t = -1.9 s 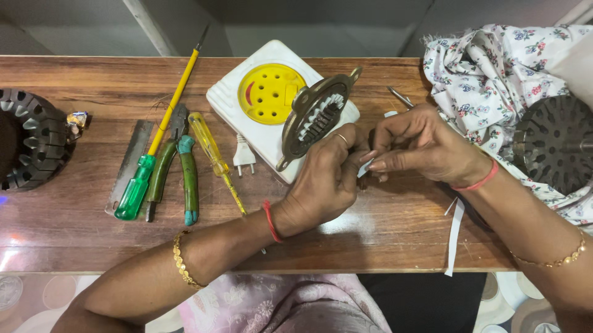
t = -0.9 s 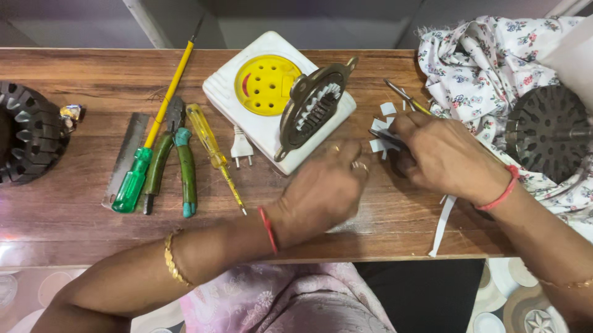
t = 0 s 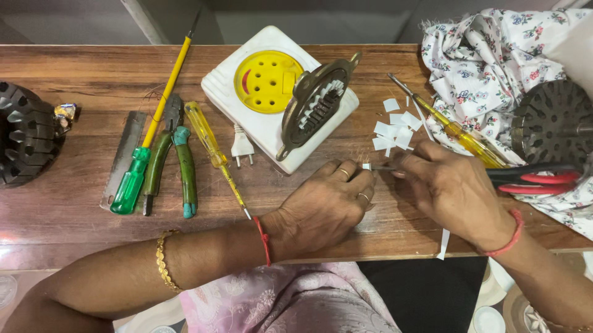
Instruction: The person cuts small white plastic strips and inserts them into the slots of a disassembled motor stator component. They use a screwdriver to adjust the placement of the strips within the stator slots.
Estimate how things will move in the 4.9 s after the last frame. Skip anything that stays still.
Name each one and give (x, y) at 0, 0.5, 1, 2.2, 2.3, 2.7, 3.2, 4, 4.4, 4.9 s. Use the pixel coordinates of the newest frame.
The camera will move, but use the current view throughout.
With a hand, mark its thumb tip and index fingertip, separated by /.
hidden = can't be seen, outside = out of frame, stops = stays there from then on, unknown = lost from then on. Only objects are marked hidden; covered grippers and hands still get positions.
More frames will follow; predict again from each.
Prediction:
red and black scissors: (486, 175) (481, 173) (472, 171) (476, 181) (475, 182) (475, 188) (474, 185) (478, 187) (475, 188) (496, 190)
left hand: (356, 210)/(359, 192) (358, 210)/(355, 198) (361, 209)/(358, 193) (364, 211)/(364, 184) (364, 210)/(367, 182) (352, 191)/(367, 125) (342, 187)/(353, 146) (337, 184)/(353, 158) (344, 182)/(351, 166) (329, 195)/(373, 151)
right hand: (411, 181)/(395, 163) (413, 179)/(392, 167) (406, 184)/(393, 172) (401, 179)/(386, 168) (402, 184)/(388, 170) (404, 193)/(383, 173) (405, 191)/(383, 173) (407, 200)/(394, 187) (404, 200)/(395, 189) (421, 166)/(408, 156)

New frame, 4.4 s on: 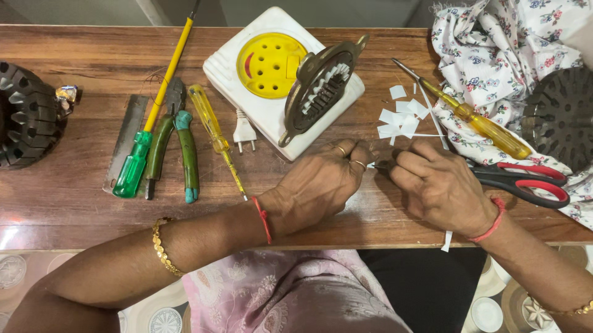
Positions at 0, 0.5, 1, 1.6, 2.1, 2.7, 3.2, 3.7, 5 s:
red and black scissors: (485, 175) (505, 176) (521, 160) stops
small white plastic piece: (371, 166) (370, 164) (366, 164) (369, 160) (369, 161) (371, 158) (378, 153) (375, 146) (375, 158)
left hand: (348, 170)/(355, 154) (332, 183)/(379, 138) (349, 175)/(373, 121) (357, 172)/(374, 128) (348, 171)/(372, 133) (363, 165)/(372, 153) (370, 158)/(373, 158) (366, 153)/(362, 153) (376, 167)/(375, 169)
right hand: (409, 190)/(400, 178) (427, 154)/(414, 144) (379, 173)/(386, 158) (384, 170)/(388, 153) (382, 174)/(387, 160) (379, 174)/(388, 167) (389, 156)/(386, 155) (380, 156)/(377, 153) (384, 164)/(381, 161)

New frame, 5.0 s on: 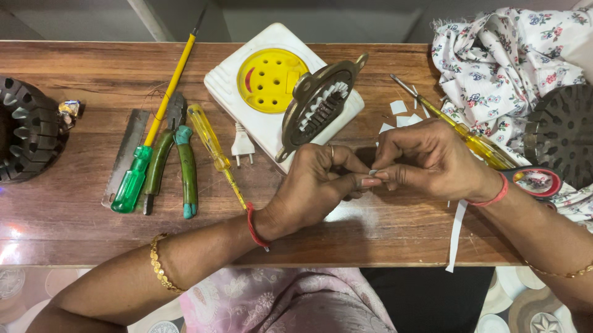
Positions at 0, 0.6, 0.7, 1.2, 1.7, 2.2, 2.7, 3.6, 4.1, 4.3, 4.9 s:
red and black scissors: (511, 179) (511, 179) (511, 179) (511, 179) (511, 179) (511, 179) (511, 179) (511, 179) (467, 168) (466, 165) (495, 186)
small white plastic piece: (373, 172) (373, 178) (375, 180) (375, 172) (375, 165) (366, 172) (365, 180) (365, 192) (367, 176) (366, 168) (361, 171)
left hand: (375, 182)/(373, 183) (373, 185)/(365, 190) (373, 186)/(368, 191) (357, 181)/(353, 172) (363, 167)/(367, 162) (353, 167)/(360, 165) (369, 169)/(368, 170) (359, 178)/(368, 172) (357, 172)/(364, 158) (352, 214)/(361, 191) (358, 214)/(369, 179)
right hand: (383, 178)/(380, 175) (386, 185)/(378, 183) (390, 186)/(381, 184) (382, 181)/(385, 177) (384, 156)/(386, 154) (384, 177)/(382, 175) (378, 180)/(382, 177) (401, 181)/(395, 179) (420, 159)/(421, 138) (423, 153)/(424, 143) (411, 183)/(409, 174)

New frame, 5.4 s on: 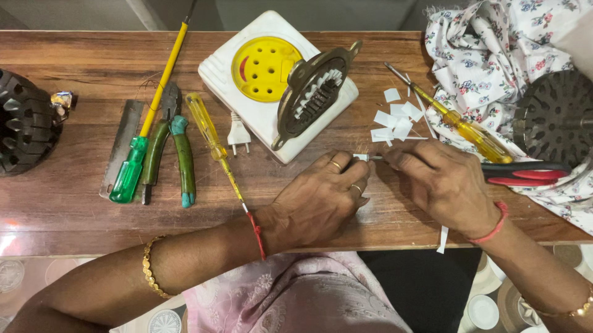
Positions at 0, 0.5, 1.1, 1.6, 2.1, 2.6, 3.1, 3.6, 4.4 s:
red and black scissors: (485, 171) (478, 168) (477, 161) (480, 163) (482, 160) (474, 163) (468, 164) (469, 166) (466, 177)
left hand: (350, 206)/(357, 183) (364, 206)/(359, 186) (359, 215)/(347, 203) (364, 218)/(349, 205) (367, 209)/(370, 170) (350, 199)/(378, 119) (348, 197)/(366, 125) (355, 196)/(368, 125) (354, 193)/(364, 133)
right hand: (406, 171)/(385, 155) (402, 175)/(390, 163) (403, 173)/(387, 154) (405, 167)/(390, 151) (404, 170)/(390, 157) (399, 179)/(384, 160) (403, 178)/(387, 164) (403, 183)/(388, 168) (408, 196)/(387, 179)

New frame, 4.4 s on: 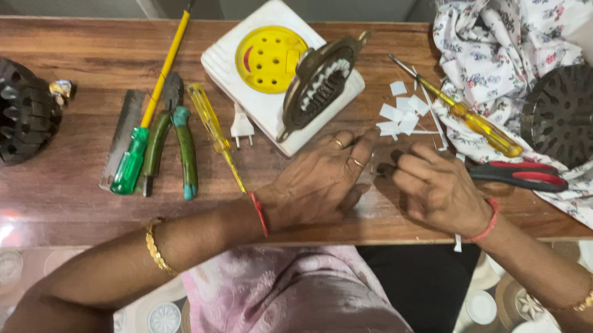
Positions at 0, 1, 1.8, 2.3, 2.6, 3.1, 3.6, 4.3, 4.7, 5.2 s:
red and black scissors: (479, 172) (499, 171) stops
small white plastic piece: hidden hidden (362, 134) (362, 146) (372, 122) (379, 121) (377, 124) (375, 130) (376, 138) (377, 138)
left hand: (359, 189)/(370, 127) (358, 178)/(373, 124) (351, 165)/(363, 104) (353, 158)/(362, 113) (354, 129)/(365, 100) (356, 128)/(371, 118) (365, 130)/(372, 126) (370, 136)/(371, 132) (367, 138)/(373, 133) (360, 139)/(371, 135)
right hand: (412, 192)/(392, 175) (378, 166)/(381, 148) (368, 150)/(380, 133) (376, 154)/(381, 146) (380, 131)/(383, 116) (383, 128)/(384, 121) (388, 130)/(386, 126) (386, 137)/(381, 125) (390, 137)/(390, 133) (386, 161)/(391, 147)

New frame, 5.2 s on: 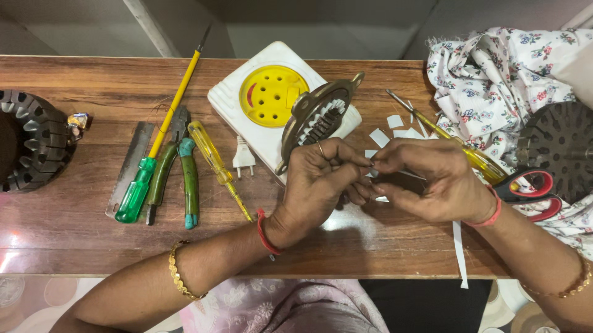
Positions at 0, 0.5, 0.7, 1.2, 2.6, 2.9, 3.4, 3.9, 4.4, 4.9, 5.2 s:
left hand: (356, 168)/(366, 165) (356, 166)/(363, 165) (370, 179)/(363, 169) (364, 176)/(366, 175) (319, 102)/(343, 96) (320, 102)/(342, 97) (320, 104)/(340, 101) (322, 103)/(342, 99) (323, 104)/(340, 102) (319, 103)/(342, 98) (324, 105)/(341, 103)
right hand: (381, 189)/(384, 176) (387, 175)/(387, 171) (389, 170)/(388, 170) (377, 177)/(375, 168) (365, 130)/(347, 116) (365, 127)/(351, 120) (352, 130)/(355, 126) (350, 133)/(351, 129) (364, 131)/(355, 128) (354, 123)/(357, 120) (349, 122)/(359, 107)

